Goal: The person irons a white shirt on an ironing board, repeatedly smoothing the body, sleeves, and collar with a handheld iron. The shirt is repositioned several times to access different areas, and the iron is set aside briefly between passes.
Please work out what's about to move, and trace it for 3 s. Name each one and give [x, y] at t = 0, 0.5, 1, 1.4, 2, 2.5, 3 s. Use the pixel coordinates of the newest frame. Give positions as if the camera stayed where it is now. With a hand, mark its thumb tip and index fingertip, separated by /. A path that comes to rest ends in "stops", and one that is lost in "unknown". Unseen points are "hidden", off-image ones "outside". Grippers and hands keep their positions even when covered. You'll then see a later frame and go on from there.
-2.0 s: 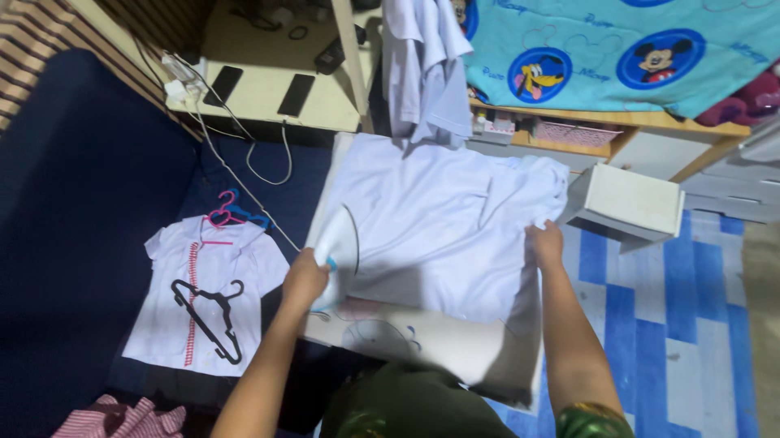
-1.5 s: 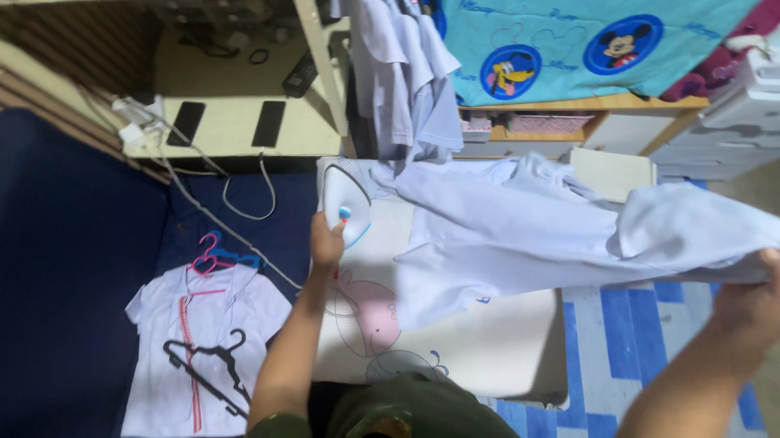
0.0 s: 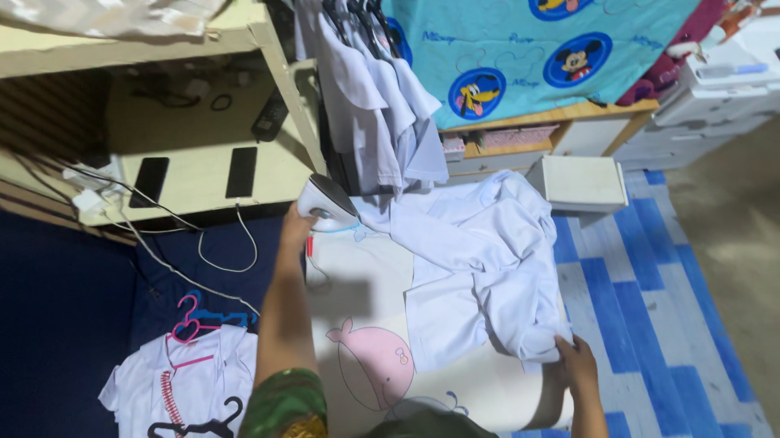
white and blue clothes iron: [328, 204] [329, 210] [340, 216] stops
plain white collared shirt: [485, 265] [473, 262] [473, 262] [467, 264] [486, 269] [499, 258] [532, 272]
left hand: [316, 217]/[309, 201] [312, 229]/[315, 209] [305, 253]/[298, 243] [454, 325]/[477, 316] [441, 312]/[446, 307] [448, 333]/[459, 316] [465, 304]/[462, 297]
right hand: [551, 330]/[562, 328] [551, 306]/[539, 300] [547, 299]/[543, 296] [525, 306]/[527, 308] [535, 321]/[523, 310] [561, 307]/[551, 281] [624, 275]/[623, 243]

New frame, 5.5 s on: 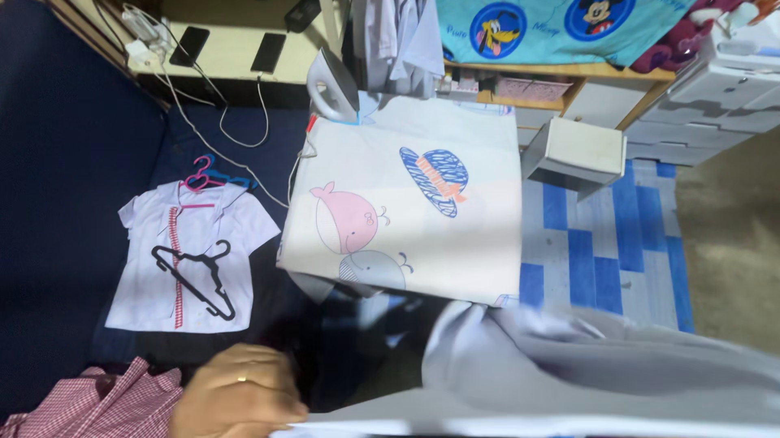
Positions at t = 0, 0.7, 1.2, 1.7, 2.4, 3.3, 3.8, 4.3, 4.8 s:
white and blue clothes iron: [333, 89] [333, 89] [333, 89] [333, 89] [333, 89] [333, 89] [333, 89] [319, 80] [344, 107]
plain white collared shirt: [573, 371] [393, 228] [395, 222] [395, 216] [400, 202] [394, 207] [393, 210] [396, 214] [396, 227]
left hand: [279, 424]/[292, 405] [280, 206]/[278, 204] [284, 206]/[273, 197] [283, 182]/[288, 176] [288, 209]/[286, 188] [367, 185]/[354, 165] [323, 167]/[304, 154] [305, 114]/[299, 90] [343, 127]/[339, 115]
right hand: [758, 150]/[753, 150] [421, 134]/[421, 132] [418, 167]/[436, 143] [436, 146]/[446, 145] [358, 193]/[357, 167] [383, 191]/[393, 166] [404, 201]/[412, 179] [423, 209]/[432, 209] [426, 223]/[430, 228]

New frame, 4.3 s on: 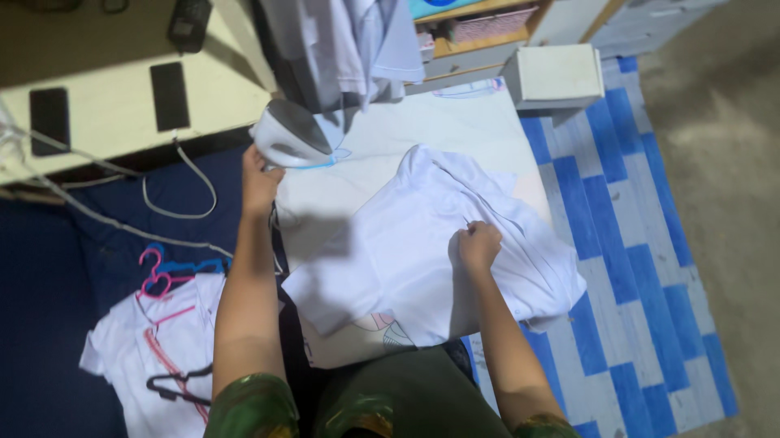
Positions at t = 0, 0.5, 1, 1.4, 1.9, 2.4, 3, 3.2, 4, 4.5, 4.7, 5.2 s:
white and blue clothes iron: [294, 135] [355, 176] [402, 235] [405, 244] [350, 268] [283, 286] [289, 227] [291, 180] [309, 205] [311, 200] [313, 212] [313, 216]
plain white collared shirt: [433, 246] [434, 256] [461, 260] [469, 260] [460, 261] [446, 255] [428, 263] [430, 268] [441, 264] stops
left hand: [283, 171]/[262, 144] [350, 187]/[335, 169] [401, 228]/[391, 223] [405, 238]/[395, 226] [339, 253]/[324, 244] [275, 265]/[260, 257] [281, 223]/[271, 214] [300, 190]/[285, 180] [323, 221]/[301, 209] [329, 219]/[310, 211] [319, 229]/[309, 217] [327, 229]/[305, 217]
right hand: [462, 232]/[470, 228] [466, 241]/[471, 245] [470, 246]/[479, 249] [474, 245]/[478, 244] [414, 251]/[406, 225] [418, 217]/[412, 199] [442, 220]/[436, 197] [451, 233]/[435, 216] [447, 240]/[445, 238] [432, 248]/[426, 241] [427, 252]/[423, 244] [425, 253]/[419, 244]

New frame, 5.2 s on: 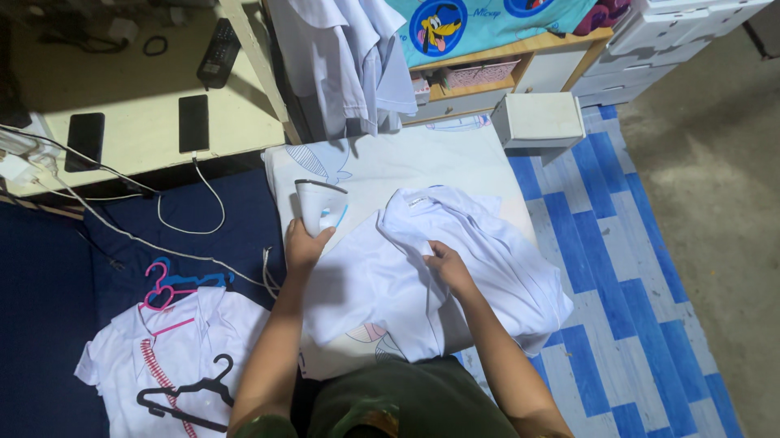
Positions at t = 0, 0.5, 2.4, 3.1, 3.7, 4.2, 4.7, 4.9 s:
plain white collared shirt: [439, 273] [437, 270] [766, 219] [459, 211] [455, 219] [450, 206] [437, 209] [439, 213]
left hand: [332, 230]/[312, 219] [333, 228]/[308, 217] [639, 327]/[672, 322] [381, 284]/[377, 267] [383, 270]/[376, 250] [384, 260]/[364, 243] [370, 259]/[360, 241] [359, 260]/[343, 249]

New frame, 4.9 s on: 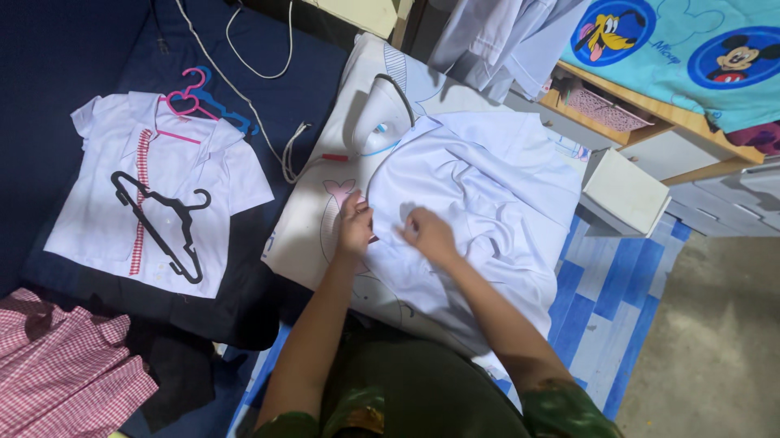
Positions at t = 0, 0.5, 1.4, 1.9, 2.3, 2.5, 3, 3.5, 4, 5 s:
plain white collared shirt: [473, 225] [483, 231] [482, 252] [542, 247] [580, 284] [582, 219] [638, 256] [737, 322] [440, 279] [454, 273]
left hand: [372, 214]/[364, 194] [408, 219]/[397, 206] [402, 229]/[407, 223] [477, 237]/[495, 216] [480, 170]/[495, 162] [493, 84]/[506, 82] unknown
right hand: [400, 232]/[410, 223] [404, 254]/[405, 253] [391, 280]/[396, 267] [585, 312]/[577, 296] [673, 323]/[687, 302] [714, 227]/[728, 221] unknown

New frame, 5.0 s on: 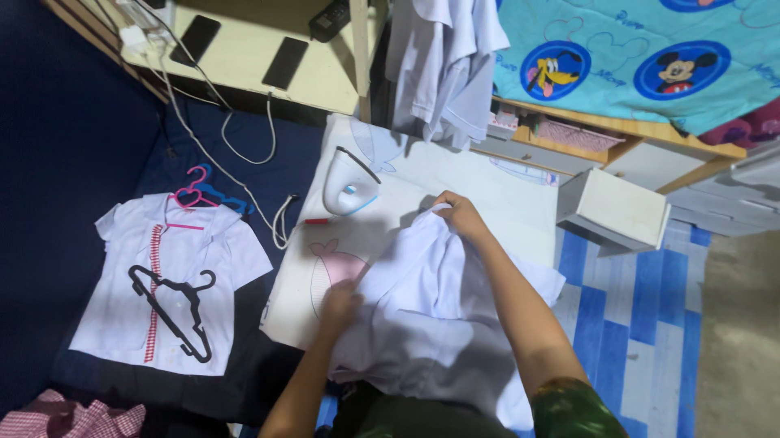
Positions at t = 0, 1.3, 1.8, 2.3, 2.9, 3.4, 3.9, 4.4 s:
white and blue clothes iron: [350, 184] [383, 256] [400, 236] [402, 240] [396, 250] [386, 251] [389, 249] [409, 270]
plain white collared shirt: [433, 316] [433, 319] [434, 319] [436, 320] [436, 314] [439, 311] [442, 311] [458, 315]
left hand: [360, 295]/[351, 284] [387, 260]/[372, 255] [410, 240]/[397, 235] [411, 239]/[396, 232] [398, 244]/[382, 239] [389, 247]/[372, 244] [392, 246]/[375, 243] [411, 270]/[396, 263]
right hand: [435, 213]/[434, 210] [428, 211]/[428, 210] [427, 213]/[427, 212] [429, 228]/[442, 218] [467, 227]/[471, 211] [469, 247]/[477, 230] [478, 234]/[487, 216] [492, 224]/[499, 217]

